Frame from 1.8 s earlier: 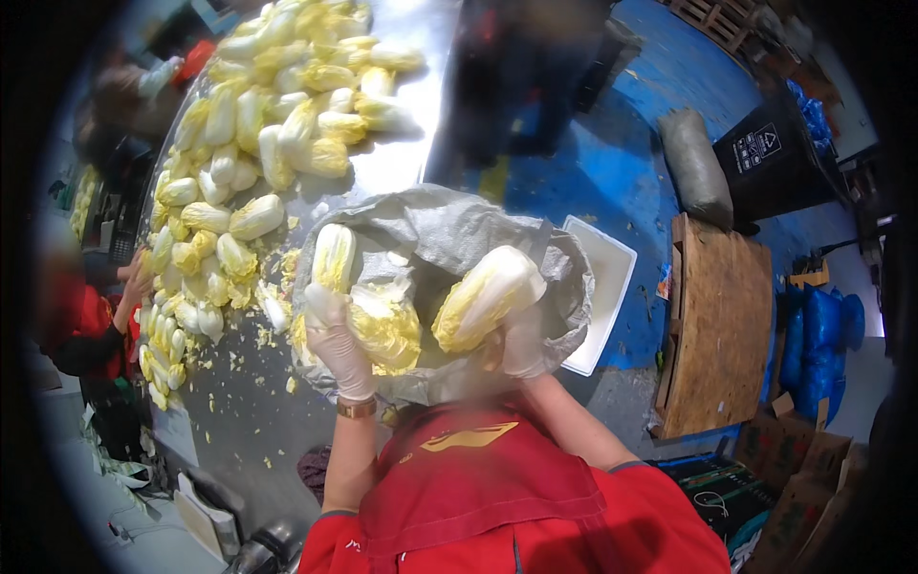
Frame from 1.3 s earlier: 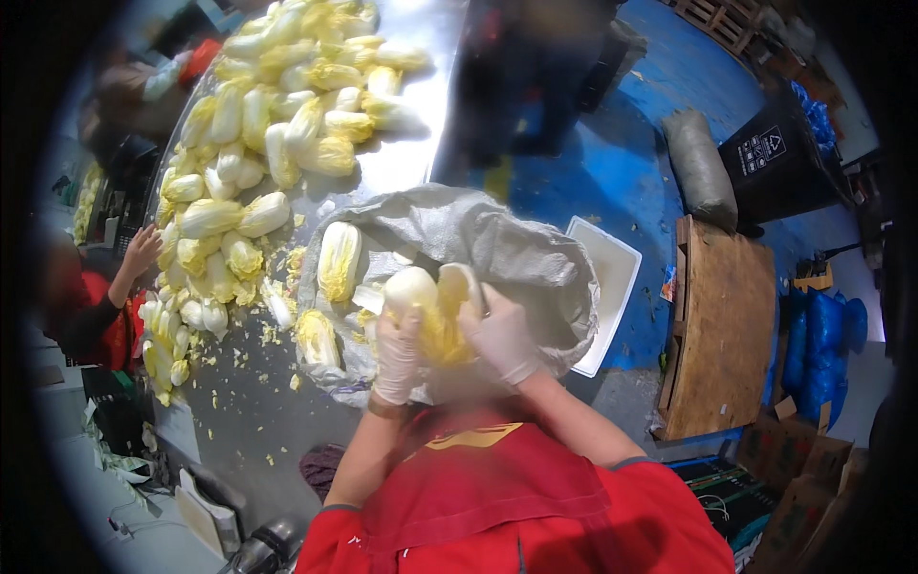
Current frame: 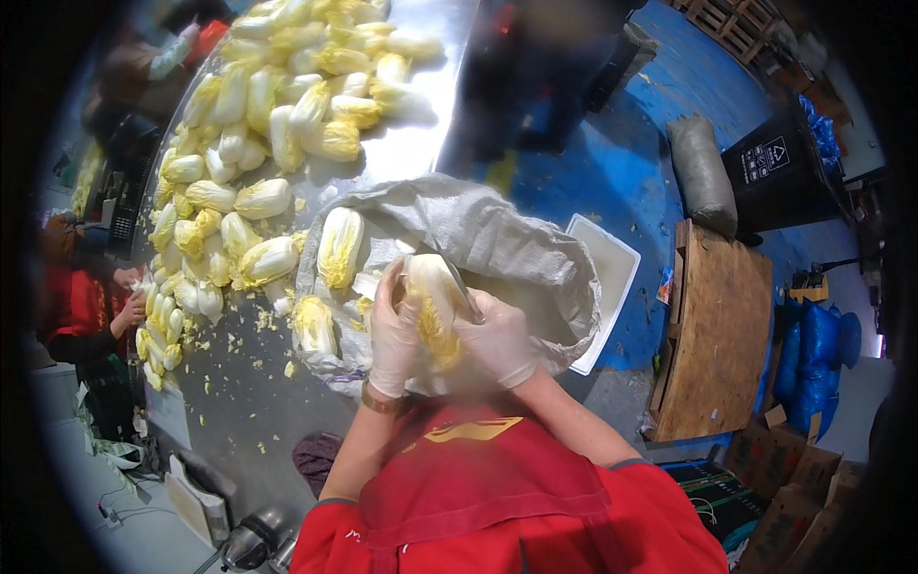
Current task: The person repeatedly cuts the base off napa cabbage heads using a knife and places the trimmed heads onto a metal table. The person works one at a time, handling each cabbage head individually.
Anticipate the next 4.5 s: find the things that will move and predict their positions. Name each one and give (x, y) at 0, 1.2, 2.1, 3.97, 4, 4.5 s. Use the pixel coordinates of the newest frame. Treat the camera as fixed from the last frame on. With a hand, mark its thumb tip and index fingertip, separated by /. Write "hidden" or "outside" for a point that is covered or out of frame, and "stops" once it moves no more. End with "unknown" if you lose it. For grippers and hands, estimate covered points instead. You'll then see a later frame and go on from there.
kitchen knife: (462, 287) (447, 308) (479, 295) (500, 286) (500, 286) (475, 314)
small yellow napa cabbage: (433, 306) (418, 322) (384, 316) (245, 373) (236, 370) (184, 375)
left hand: (423, 291)/(404, 262) (414, 336)/(429, 289) (334, 308)/(396, 286) (227, 363)/(238, 354) (217, 372)/(225, 362) (289, 276)/(273, 231)
right hand: (454, 316)/(456, 289) (432, 344)/(440, 297) (462, 322)/(453, 287) (495, 308)/(502, 271) (493, 309)/(498, 273) (467, 332)/(463, 301)

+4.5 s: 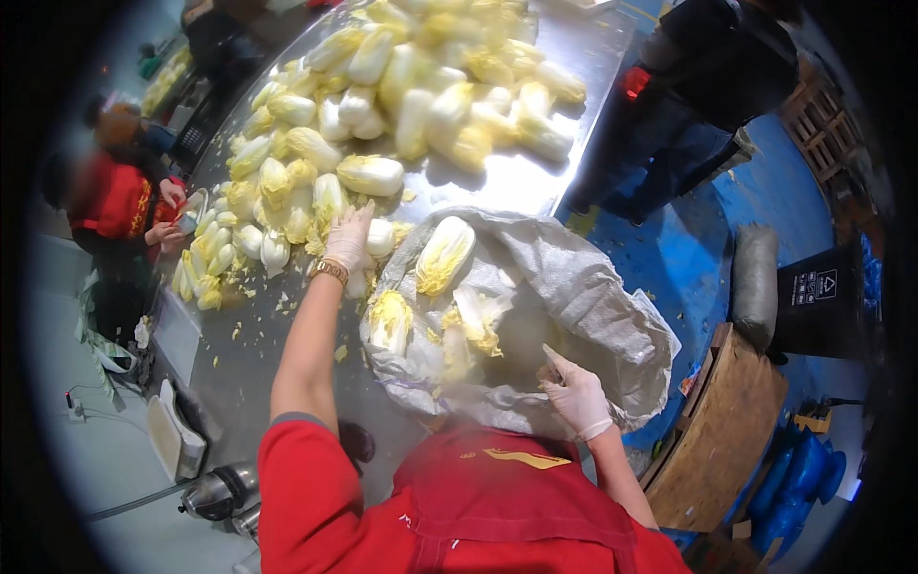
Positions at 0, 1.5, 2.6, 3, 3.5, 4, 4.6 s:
kitchen knife: (554, 364) (484, 393) (563, 335) (567, 334) (547, 328) (541, 327) (534, 327)
leafy napa cabbage: (370, 237) (496, 381) (520, 363) (510, 369) (512, 366) (524, 340) (509, 360)
left hand: (372, 259)/(371, 209) (504, 422)/(502, 365) (531, 371)/(521, 331) (491, 364)/(503, 335) (500, 355)/(511, 329) (552, 356)/(518, 307) (491, 346)/(501, 321)
right hand: (541, 378)/(546, 348) (528, 399)/(526, 374) (533, 371)/(543, 338) (545, 353)/(566, 321) (530, 357)/(529, 342) (533, 362)/(542, 338) (520, 367)/(516, 346)

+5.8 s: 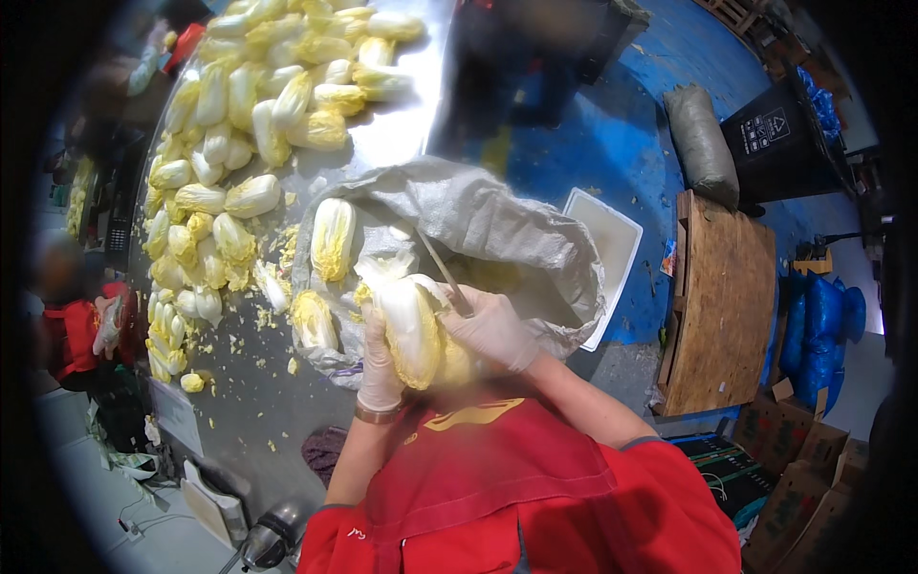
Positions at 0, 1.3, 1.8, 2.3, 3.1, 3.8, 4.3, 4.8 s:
kitchen knife: (442, 270) (449, 280) (419, 331) (422, 351) (416, 357) (473, 267) (493, 240) (453, 243)
leafy napa cabbage: (410, 330) (415, 316) (421, 313) (422, 335) (418, 350) (407, 331) (381, 318) (422, 313)
left hand: (371, 312)/(405, 289) (426, 345)/(392, 277) (446, 336)/(426, 296) (448, 366)/(414, 318) (439, 381)/(412, 325) (418, 351)/(411, 296) (334, 322)/(383, 284) (382, 298)/(403, 275)
right hand: (440, 317)/(439, 285) (431, 334)/(446, 309) (469, 340)/(465, 330) (468, 336)/(462, 319) (466, 355)/(456, 337) (463, 309)/(462, 276) (464, 281)/(467, 270) (441, 285)/(439, 277)

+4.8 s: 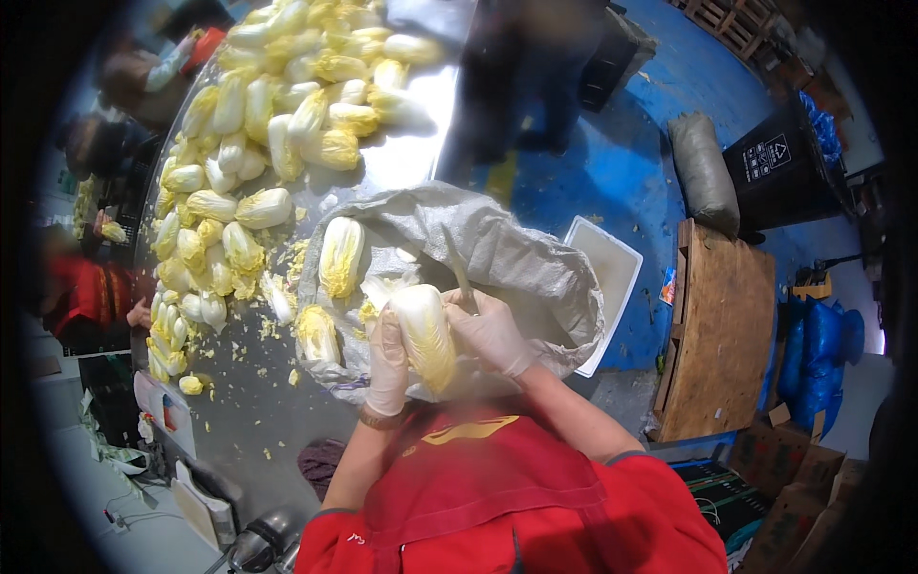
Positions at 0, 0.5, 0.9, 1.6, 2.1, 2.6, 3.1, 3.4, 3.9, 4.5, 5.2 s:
kitchen knife: (458, 267) (436, 297) (438, 289) (436, 290) (434, 291) (443, 325) (443, 289) (435, 288) (408, 277) (302, 521) (397, 375)
leafy napa cabbage: (425, 333) (420, 330) (415, 345) (381, 331) (420, 336) (418, 336) (404, 347) (415, 327) (393, 313) (397, 334) (389, 346)
left hand: (388, 316)/(408, 295) (435, 329)/(413, 300) (419, 337)/(410, 309) (335, 318)/(379, 292) (397, 325)/(415, 297) (432, 336)/(422, 309) (383, 332)/(399, 302) (418, 335)/(414, 301) (354, 298)/(379, 282) (355, 319)/(375, 295) (338, 332)/(384, 302)
right hand: (444, 307)/(442, 299) (438, 334)/(432, 294) (442, 345)/(439, 311) (465, 296)/(477, 267) (433, 343)/(439, 320) (434, 351)/(444, 332) (431, 337)/(429, 316) (420, 350)/(442, 325) (453, 314)/(461, 287) (400, 467)/(380, 446) (423, 331)/(417, 304)

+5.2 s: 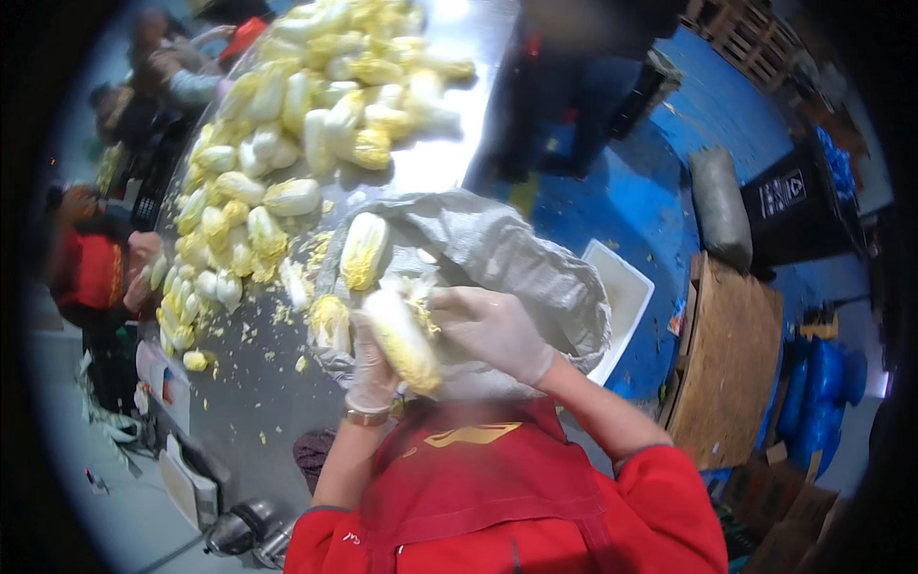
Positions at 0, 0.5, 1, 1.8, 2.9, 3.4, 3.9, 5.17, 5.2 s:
kitchen knife: (408, 363) (451, 312) (454, 302) (460, 286) hidden (450, 285) (451, 292) (509, 290) (509, 288)
leafy napa cabbage: (402, 340) (434, 330) (424, 318) (432, 329) (413, 325) (420, 319) (431, 324) (222, 352) (212, 352)
left hand: (354, 320)/(401, 298) (425, 332)/(435, 306) (404, 311)/(414, 292) (427, 324)/(448, 304) (384, 313)/(432, 297) (409, 320)/(427, 297) (420, 323)/(439, 299) (212, 351)/(221, 344) (203, 356)/(212, 348)
right hand: (437, 324)/(434, 299) (445, 336)/(448, 313) (429, 338)/(447, 305) (453, 330)/(450, 302) (471, 336)/(476, 307) (440, 347)/(447, 319) (443, 362)/(456, 333) (497, 327)/(493, 310) (494, 326)/(488, 310)

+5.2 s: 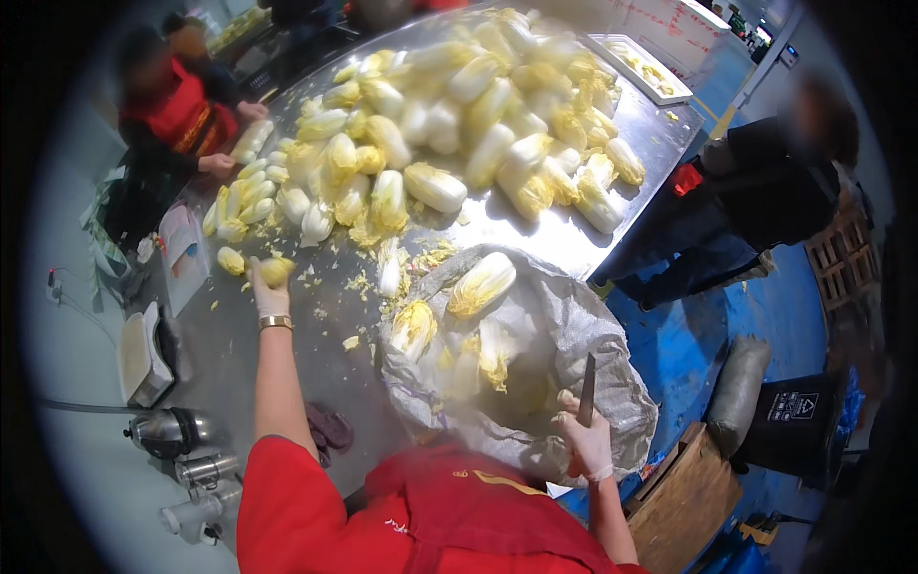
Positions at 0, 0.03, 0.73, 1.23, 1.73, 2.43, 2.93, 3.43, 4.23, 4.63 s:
kitchen knife: (587, 393) (590, 393) (551, 449) (568, 395) (541, 417) (530, 404) (532, 394) (522, 404) (523, 382) (544, 378)
leafy napa cabbage: (274, 270) (263, 261) (249, 233) stops
pale napa cabbage: (435, 187) (435, 187) (454, 205) (501, 358) (536, 400) (535, 404) (539, 401) (528, 395) (530, 396) (546, 409)
left hand: (265, 262)/(277, 261) (251, 258)/(264, 256) (467, 216)/(464, 188) (476, 325)/(494, 313) (544, 426)/(525, 367) (535, 425)/(525, 376) (533, 413)/(536, 368) (531, 419)/(521, 365) (531, 407)/(521, 364) (543, 421)/(542, 377)
right hand: (562, 417)/(563, 400) (562, 416)/(561, 399) (531, 463)/(525, 452) (574, 415)/(575, 392) (570, 439)/(570, 410) (558, 429)/(555, 416) (553, 413)/(548, 411) (550, 433)/(547, 414) (552, 414)/(547, 414) (558, 409)/(552, 411)

